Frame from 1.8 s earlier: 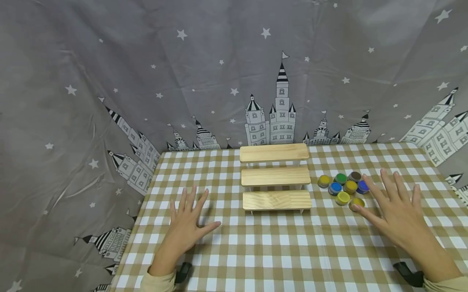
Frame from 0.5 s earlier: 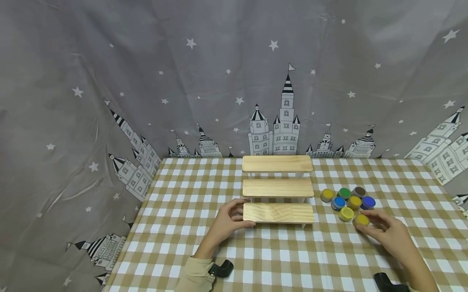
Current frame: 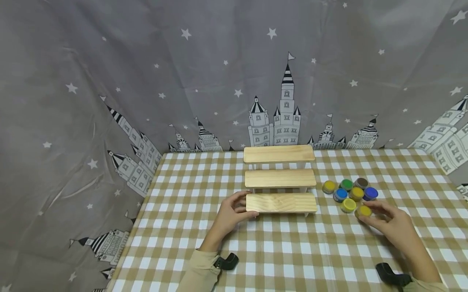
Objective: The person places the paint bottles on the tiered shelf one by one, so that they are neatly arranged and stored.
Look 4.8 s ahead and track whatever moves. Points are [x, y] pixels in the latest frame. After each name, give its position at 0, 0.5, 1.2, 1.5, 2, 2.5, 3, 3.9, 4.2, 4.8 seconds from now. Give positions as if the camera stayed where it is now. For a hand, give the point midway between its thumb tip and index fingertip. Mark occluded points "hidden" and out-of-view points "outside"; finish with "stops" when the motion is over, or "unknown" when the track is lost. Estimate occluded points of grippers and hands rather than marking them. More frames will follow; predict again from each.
golden yellow paint bottle: [363, 213] [364, 212] [364, 212] [363, 212] [361, 209] [356, 202] [335, 189] [290, 166] [279, 157] [262, 151]
right hand: [351, 209] [351, 208] [353, 208] [353, 208] [350, 207] [347, 200] [325, 187] [280, 164] [269, 156] [251, 149]

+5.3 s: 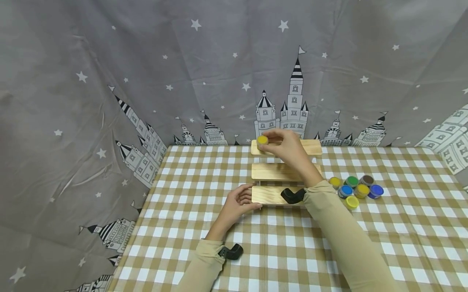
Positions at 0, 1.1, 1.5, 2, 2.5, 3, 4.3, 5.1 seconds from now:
lemon yellow paint bottle: [352, 203] [352, 203] [352, 203] [352, 203] [352, 203] [352, 203] [349, 203] [347, 194]
right hand: [252, 141] [260, 143] [272, 148] [302, 162] [339, 176] [342, 196] [335, 201] [337, 191]

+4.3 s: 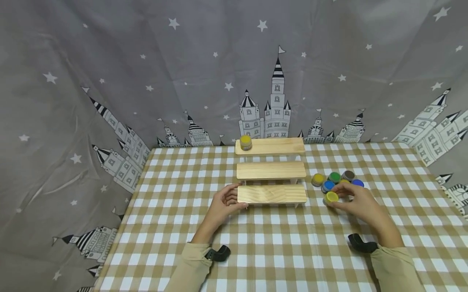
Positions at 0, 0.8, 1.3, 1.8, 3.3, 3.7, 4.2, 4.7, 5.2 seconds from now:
lemon yellow paint bottle: [331, 199] [329, 190] [326, 182] [314, 169] [273, 142] stops
right hand: [319, 197] [320, 188] [316, 180] [304, 167] [263, 140] [260, 139] [267, 139] [287, 147] [308, 165]

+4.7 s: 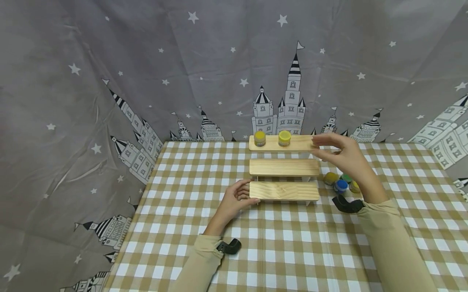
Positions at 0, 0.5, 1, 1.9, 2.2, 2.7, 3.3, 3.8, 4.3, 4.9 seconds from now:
golden yellow paint bottle: [331, 178] [331, 178] [331, 178] [330, 179] [331, 177] [331, 173] [333, 168] [332, 152] [324, 144] [311, 140]
right hand: [302, 144] [322, 163] [322, 174] [321, 176] [321, 174] [319, 171] [324, 165] [322, 150] [314, 142] [302, 138]

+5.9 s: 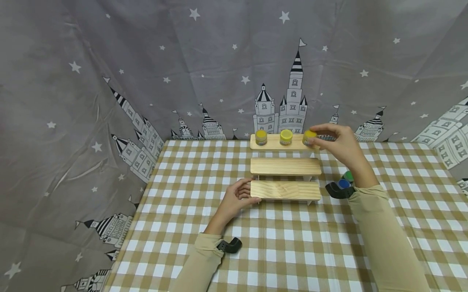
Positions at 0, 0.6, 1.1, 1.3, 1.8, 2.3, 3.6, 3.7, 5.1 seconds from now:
right hand: [300, 135] [302, 134] [312, 140] [316, 147] [326, 165] [332, 180] [331, 181] [331, 181] [328, 184]

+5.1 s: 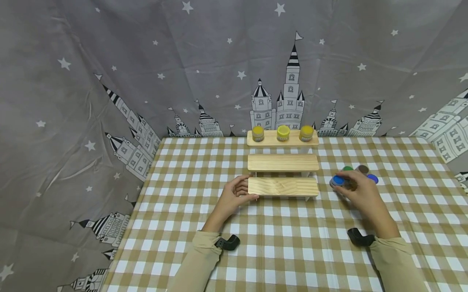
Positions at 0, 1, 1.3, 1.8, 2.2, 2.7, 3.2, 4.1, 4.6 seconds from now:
light blue paint bottle: [337, 182] [337, 182] [338, 182] [338, 182] [339, 181] [341, 168] [325, 166] [279, 162] [263, 161]
right hand: [326, 180] [325, 180] [325, 180] [326, 179] [328, 177] [327, 166] [312, 163] [266, 161] [250, 159]

